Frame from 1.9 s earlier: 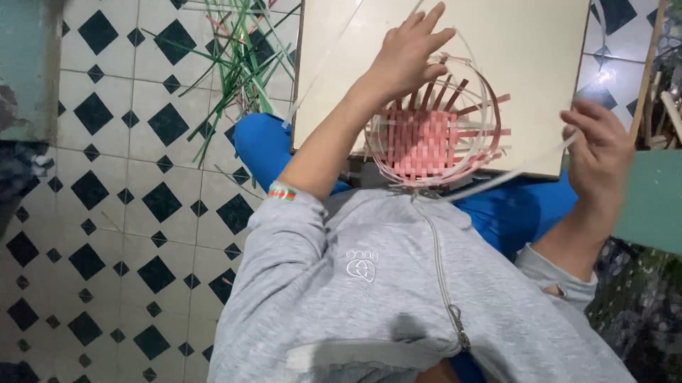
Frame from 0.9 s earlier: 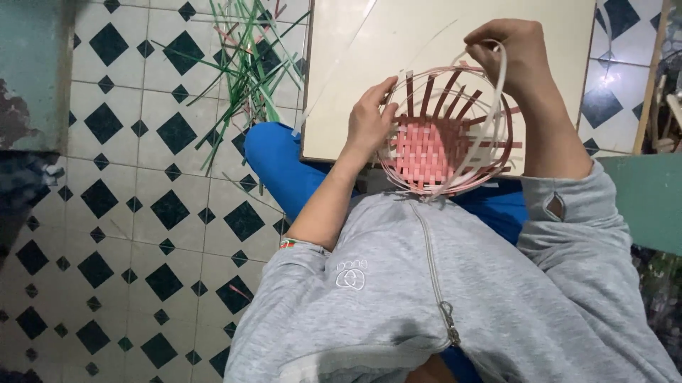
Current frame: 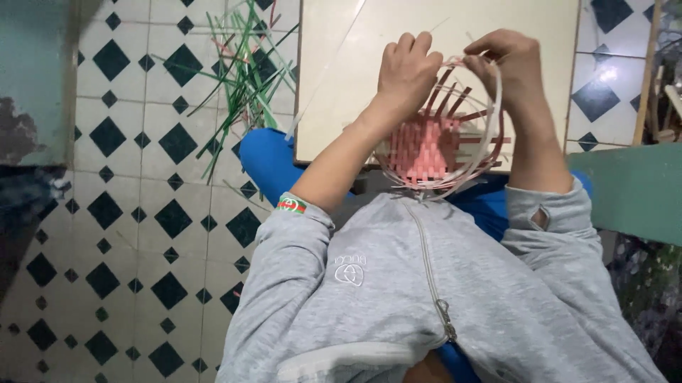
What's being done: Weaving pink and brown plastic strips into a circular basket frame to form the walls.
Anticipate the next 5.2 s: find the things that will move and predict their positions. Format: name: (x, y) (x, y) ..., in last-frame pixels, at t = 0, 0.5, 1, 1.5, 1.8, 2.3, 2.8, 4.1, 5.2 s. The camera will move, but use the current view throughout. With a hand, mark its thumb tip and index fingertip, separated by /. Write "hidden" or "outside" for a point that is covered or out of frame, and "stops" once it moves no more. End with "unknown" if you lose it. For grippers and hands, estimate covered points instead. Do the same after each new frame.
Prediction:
long white plastic strip: (497, 104) (501, 109) (492, 112) (511, 108) (503, 110) (489, 97) (500, 93) (508, 99) (494, 103)
left hand: (422, 63)/(425, 67) (428, 64)/(428, 68) (445, 68)/(435, 79) (426, 102)/(439, 88) (416, 131)/(438, 106) (420, 95)/(420, 89) (415, 62)/(429, 68) (439, 67)/(452, 49) (432, 61)/(431, 76)
right hand: (458, 54)/(466, 54) (467, 55)/(468, 55) (463, 59)/(469, 57) (481, 55)/(481, 53) (470, 62)/(471, 57) (479, 47)/(474, 41) (494, 30)/(489, 37) (476, 47)/(471, 44) (459, 48)/(459, 52)

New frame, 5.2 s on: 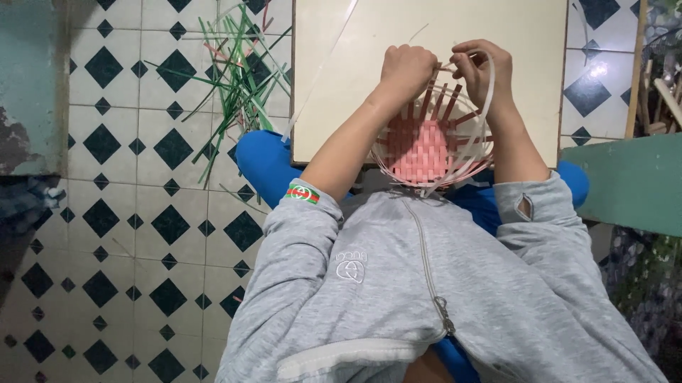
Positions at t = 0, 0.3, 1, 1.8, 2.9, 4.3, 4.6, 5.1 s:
pink and brown woven basket: (430, 134) (431, 133) (430, 133) (428, 135) (430, 134) (427, 125) (413, 107) (419, 106)
long white plastic strip: (488, 102) (487, 100) (462, 104) (470, 106) (455, 104) (414, 91) (425, 76) (425, 76)
left hand: (425, 62)/(424, 77) (425, 69)/(422, 72) (423, 63)/(429, 79) (418, 66)/(429, 76) (434, 69)/(445, 66) (369, 119)/(369, 84) (358, 80)/(374, 45) (373, 67)/(356, 42)
right hand: (453, 50)/(452, 53) (447, 50)/(445, 53) (440, 78)/(438, 71) (453, 76)/(444, 63) (451, 74)/(449, 75) (440, 73)/(447, 56) (445, 77)/(456, 20) (511, 51)/(511, 36)

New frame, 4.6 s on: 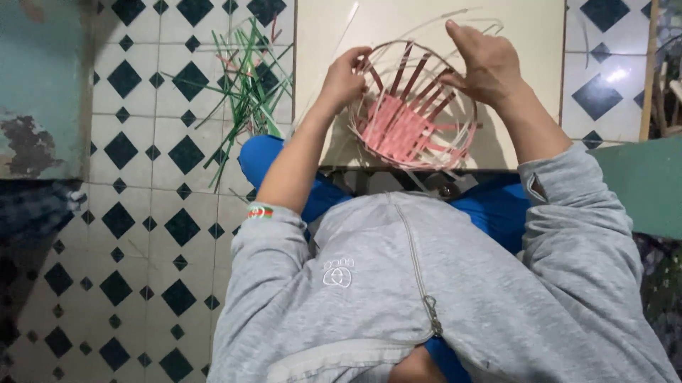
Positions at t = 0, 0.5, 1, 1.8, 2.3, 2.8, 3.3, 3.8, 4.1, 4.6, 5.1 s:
pink and brown woven basket: (410, 111) (416, 109) (416, 109) (413, 96) (415, 126) (410, 132) stops
long white plastic strip: (418, 85) (418, 85) (418, 85) (418, 85) (418, 85) (381, 103) (366, 108) (361, 109) (357, 106) (354, 121) (365, 114)
left hand: (355, 85)/(371, 50) (368, 72)/(352, 48) (354, 149)/(345, 131) (337, 124)/(339, 113) (384, 58)/(383, 48) (378, 72)/(384, 67) (347, 92)/(345, 88) (355, 108)/(356, 96) (353, 112)/(348, 98) (385, 56)/(385, 46) (391, 77)/(394, 82)
right hand: (441, 80)/(449, 25) (503, 53)/(504, 38) (488, 139)/(507, 123) (464, 125)/(468, 107) (477, 127)/(472, 110) (386, 108)/(386, 98) (381, 97)/(391, 116) (389, 98)/(390, 105) (382, 113)/(389, 111) (386, 119)/(388, 93) (388, 133)/(394, 119)

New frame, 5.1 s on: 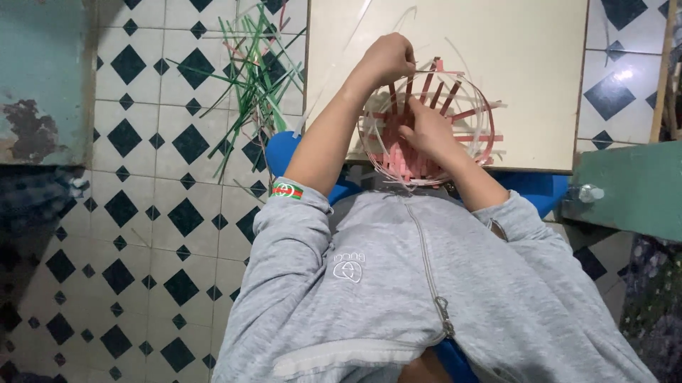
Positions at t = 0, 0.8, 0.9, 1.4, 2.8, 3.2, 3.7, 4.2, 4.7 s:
long white plastic strip: (379, 106) (380, 121) (380, 121) (373, 122) (384, 130) (364, 80) stops
left hand: (407, 70)/(411, 75) (412, 67)/(420, 71) (413, 67)/(419, 72) (410, 64)/(415, 70) (433, 56)/(428, 60) (440, 147)/(430, 144) (437, 120)/(454, 110) (447, 124)/(471, 106) (449, 119)/(466, 101)
right hand: (402, 127)/(409, 113) (404, 135)/(401, 112) (404, 135)/(401, 112) (401, 134)/(400, 107) (536, 100)/(535, 91) (496, 100)/(489, 99) (493, 105)/(482, 92) (490, 100)/(485, 92) (491, 81)/(486, 76)

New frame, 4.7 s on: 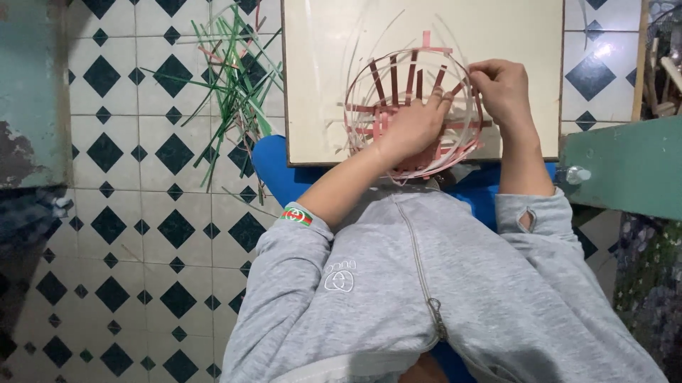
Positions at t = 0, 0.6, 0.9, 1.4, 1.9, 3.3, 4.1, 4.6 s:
left hand: (433, 117)/(449, 98) (427, 126)/(454, 87) (426, 139)/(453, 90) (429, 148)/(452, 97) (430, 151)/(457, 100) (456, 104)/(451, 100) (450, 121)/(436, 121) (440, 137)/(443, 131)
right hand: (472, 76)/(467, 71) (490, 91)/(488, 85) (489, 96)/(484, 89) (496, 102)/(492, 102) (470, 108)/(471, 108) (455, 119)/(487, 79) (461, 113)/(469, 80) (464, 101)/(467, 74)

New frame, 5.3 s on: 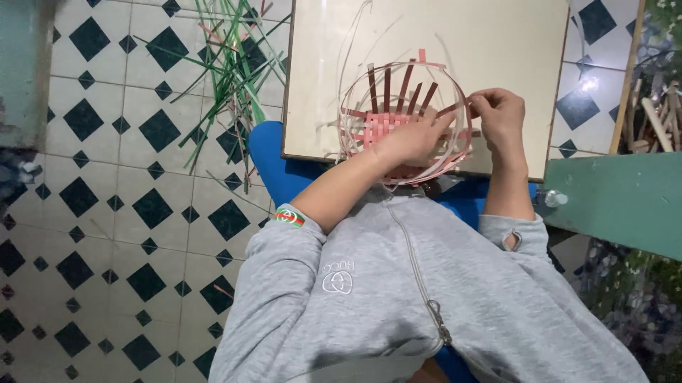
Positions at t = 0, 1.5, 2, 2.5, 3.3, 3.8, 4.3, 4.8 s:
pink and brown woven basket: (403, 128) (407, 128) (396, 123) (427, 96) (427, 107) stops
left hand: (429, 164)/(452, 114) (437, 160)/(460, 104) (326, 101)/(314, 72) (394, 95)/(381, 45) (410, 148)/(410, 149) (416, 134)/(412, 117) (415, 135)/(413, 119) (415, 143)/(415, 142)
right hand: (475, 98)/(469, 96) (492, 86)/(488, 77) (453, 106)/(449, 95) (485, 91)/(482, 87) (416, 77)/(415, 74) (425, 80)/(428, 88) (435, 86)/(429, 96) (425, 79)/(420, 106)

